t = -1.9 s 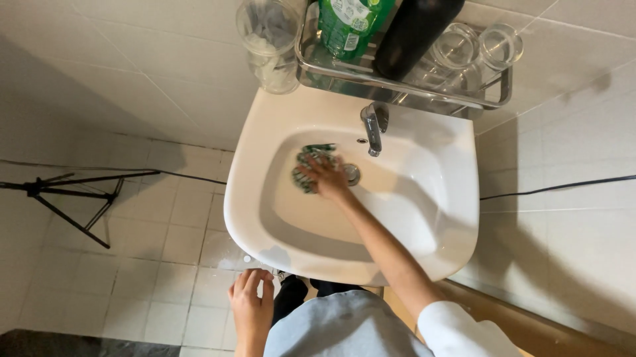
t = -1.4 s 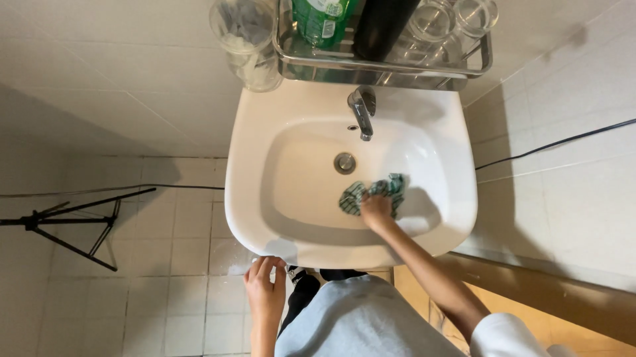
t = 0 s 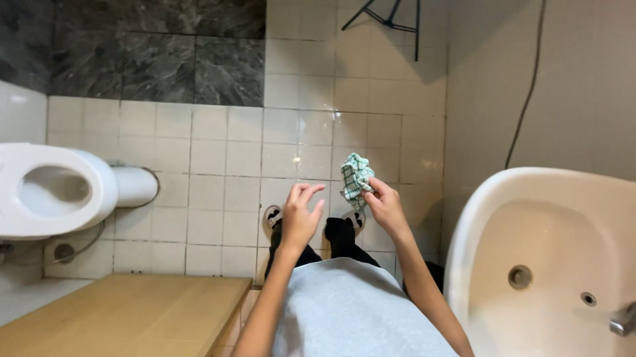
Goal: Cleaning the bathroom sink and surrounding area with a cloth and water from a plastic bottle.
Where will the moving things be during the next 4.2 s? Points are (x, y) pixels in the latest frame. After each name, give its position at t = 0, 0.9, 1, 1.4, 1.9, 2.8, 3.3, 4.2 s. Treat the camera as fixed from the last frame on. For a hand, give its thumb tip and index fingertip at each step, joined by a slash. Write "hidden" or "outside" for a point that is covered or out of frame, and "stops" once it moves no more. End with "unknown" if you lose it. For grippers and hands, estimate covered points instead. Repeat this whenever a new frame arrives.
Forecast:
green and white checked cloth: (356, 179) (213, 166) (222, 159) (253, 166) (316, 173) (283, 139) (343, 102) (364, 140)
clear plastic tub with rags inside: hidden hidden hidden hidden hidden outside (541, 272) (502, 288)
left hand: (323, 202)/(322, 186) (174, 182)/(168, 167) (172, 177)/(169, 166) (205, 168)/(203, 164) (272, 153)/(271, 144) (264, 113)/(262, 106) (316, 94)/(318, 82) (356, 138)/(363, 129)
right hand: (364, 192)/(361, 179) (254, 160)/(247, 146) (263, 158)/(257, 147) (293, 177)/(292, 163) (365, 200)/(372, 185) outside (540, 288)/(551, 290) (346, 166)/(366, 150)

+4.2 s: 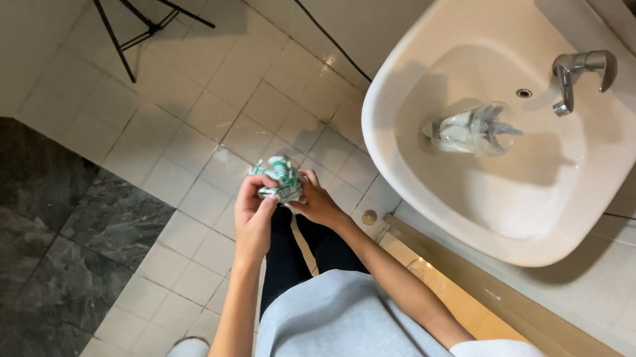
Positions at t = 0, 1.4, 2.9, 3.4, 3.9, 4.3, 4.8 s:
green and white checked cloth: (278, 178) hidden (592, 137) (481, 130) outside outside outside
clear plastic bottle: hidden (276, 179) (506, 215) (528, 232) (560, 211) (547, 213) (538, 227)
left hand: (273, 195)/(269, 184) (268, 176)/(266, 178) (520, 140)/(531, 126) (431, 143)/(434, 134) (571, 30)/(576, 14) (517, 43)/(538, 18) (510, 105)/(512, 86)
right hand: (288, 203)/(288, 174) (329, 188)/(322, 181) (564, 250)/(630, 225) (574, 244)/(610, 205) (625, 200)/(616, 166) (591, 210)/(594, 170) (575, 218)/(597, 183)

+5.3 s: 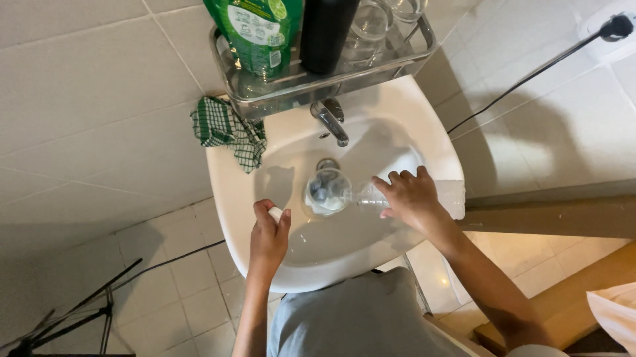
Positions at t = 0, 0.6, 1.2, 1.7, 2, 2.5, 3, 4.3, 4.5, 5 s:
clear plastic bottle: (407, 198) (399, 213) (391, 208) (394, 213) (388, 210) (371, 214) (351, 227) (368, 181) (325, 217) (243, 303)
white bottle cap: (275, 213) (276, 211) (279, 218) (284, 226) (280, 229) (302, 216) (310, 220) (400, 164) (360, 192) (230, 319)
left hand: (287, 212)/(272, 206) (285, 215)/(277, 199) (290, 223)/(275, 210) (294, 234)/(280, 216) (292, 236)/(276, 220) (313, 226)/(300, 205) (318, 228)/(306, 222) (280, 255)/(255, 219) (283, 269)/(256, 236) (254, 320)/(213, 304)
right hand: (384, 218)/(374, 177) (373, 227)/(374, 188) (367, 221)/(373, 182) (371, 223)/(375, 188) (371, 222)/(377, 187) (362, 231)/(363, 187) (358, 250)/(352, 206) (372, 205)/(381, 153) (335, 238)/(341, 175) (265, 316)/(232, 268)

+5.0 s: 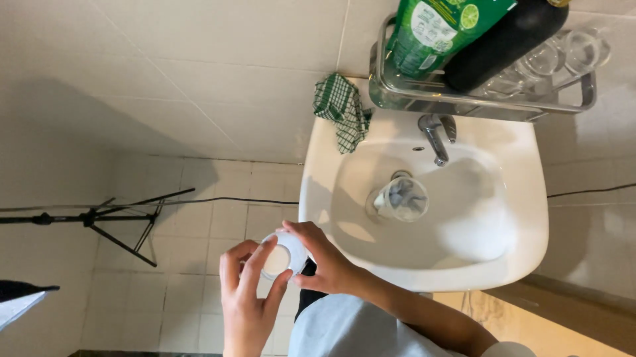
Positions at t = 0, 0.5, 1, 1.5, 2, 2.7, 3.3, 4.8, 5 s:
clear plastic bottle: (286, 254) (416, 235) (453, 205) (458, 200) (437, 196) (420, 182) (427, 184) (443, 181) (443, 181)
white bottle cap: (275, 260) (401, 222) (410, 172) (391, 128) outside outside (538, 64) (454, 150) (451, 151)
green dish soap refill pouch: (437, 28) (437, 28) (437, 28) (437, 28) (436, 14) outside (561, 133) (504, 182) (506, 179)
left hand: (292, 273)/(269, 239) (395, 237)/(407, 205) (416, 175)/(408, 165) (386, 123)/(400, 115) outside outside (547, 93)/(557, 95) (470, 155)/(470, 150) (468, 157)/(468, 152)
right hand: (294, 276)/(287, 220) (403, 259)/(423, 209) (421, 211)/(451, 182) (434, 205)/(474, 190) (423, 202)/(457, 185) (408, 195)/(447, 173) (413, 195)/(449, 171) (526, 200)/(537, 190) (532, 199)/(546, 189)

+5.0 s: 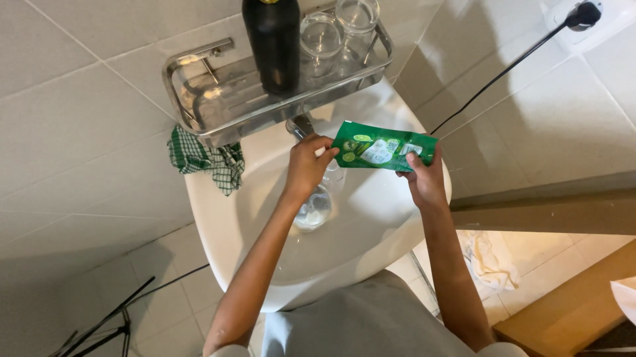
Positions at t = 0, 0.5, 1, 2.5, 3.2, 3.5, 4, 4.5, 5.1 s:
white bottle cap: (320, 152) (317, 154) (313, 155) (309, 160) (309, 160) (312, 160) stops
green dish soap refill pouch: (383, 148) (381, 147) (374, 145) (361, 140) stops
left hand: (337, 150)/(335, 144) (334, 151)/(330, 148) (329, 152)/(326, 148) (324, 157)/(322, 153) (325, 157)/(324, 151) (329, 157)/(328, 148) (334, 156)/(335, 147) stops
right hand: (411, 154)/(420, 137) (411, 147)/(423, 130) (403, 140)/(415, 125) (390, 128)/(396, 116) (391, 126)/(392, 118) (394, 124)/(395, 117) (395, 122)/(395, 120) (394, 121)/(392, 119) (391, 120)/(387, 118)

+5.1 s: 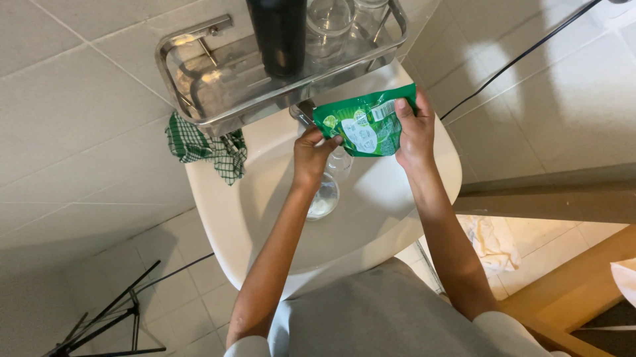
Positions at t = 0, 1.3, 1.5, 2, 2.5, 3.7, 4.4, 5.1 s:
green dish soap refill pouch: (365, 122) (363, 125) (362, 125) (364, 124) (379, 130) (378, 153) (391, 145) (381, 107)
left hand: (341, 139)/(341, 130) (337, 138)/(339, 132) (337, 139)/(339, 132) (335, 136)/(338, 129) (342, 137)/(342, 130) (378, 138)/(386, 128) (385, 134)/(396, 121) (357, 89)/(383, 80)
right hand: (401, 100)/(396, 97) (383, 111)/(388, 101) (384, 111)/(389, 100) (388, 111)/(393, 102) (411, 119)/(414, 114) (385, 159)/(367, 159) (381, 180)/(379, 176) (362, 177)/(356, 168)

